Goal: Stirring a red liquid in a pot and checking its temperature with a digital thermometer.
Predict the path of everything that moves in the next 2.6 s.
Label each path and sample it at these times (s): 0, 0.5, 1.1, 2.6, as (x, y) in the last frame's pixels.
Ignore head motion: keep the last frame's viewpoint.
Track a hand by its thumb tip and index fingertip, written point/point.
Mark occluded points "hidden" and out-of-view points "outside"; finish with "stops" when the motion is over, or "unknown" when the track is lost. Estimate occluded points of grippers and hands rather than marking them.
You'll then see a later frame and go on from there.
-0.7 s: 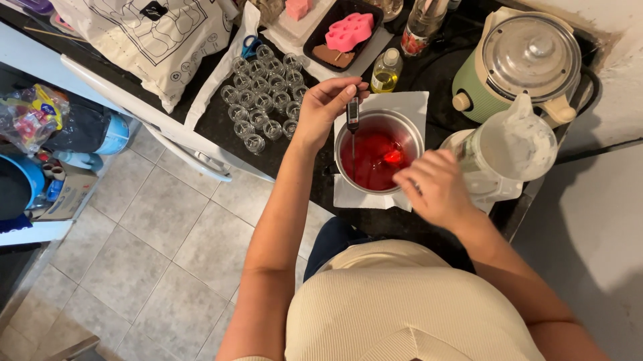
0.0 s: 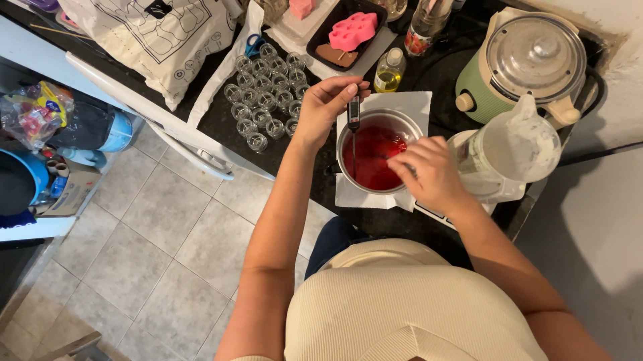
black digital probe thermometer: (354, 117) (357, 115) (357, 117) (403, 137)
metal spoon: (388, 160) (408, 148) (409, 156) (375, 164)
left hand: (358, 85)/(361, 77) (360, 87)/(362, 77) (360, 87)/(363, 78) (402, 125)/(415, 109)
right hand: (391, 163)/(396, 165) (414, 155)/(420, 157) (421, 159)/(425, 161) (390, 143)/(406, 149)

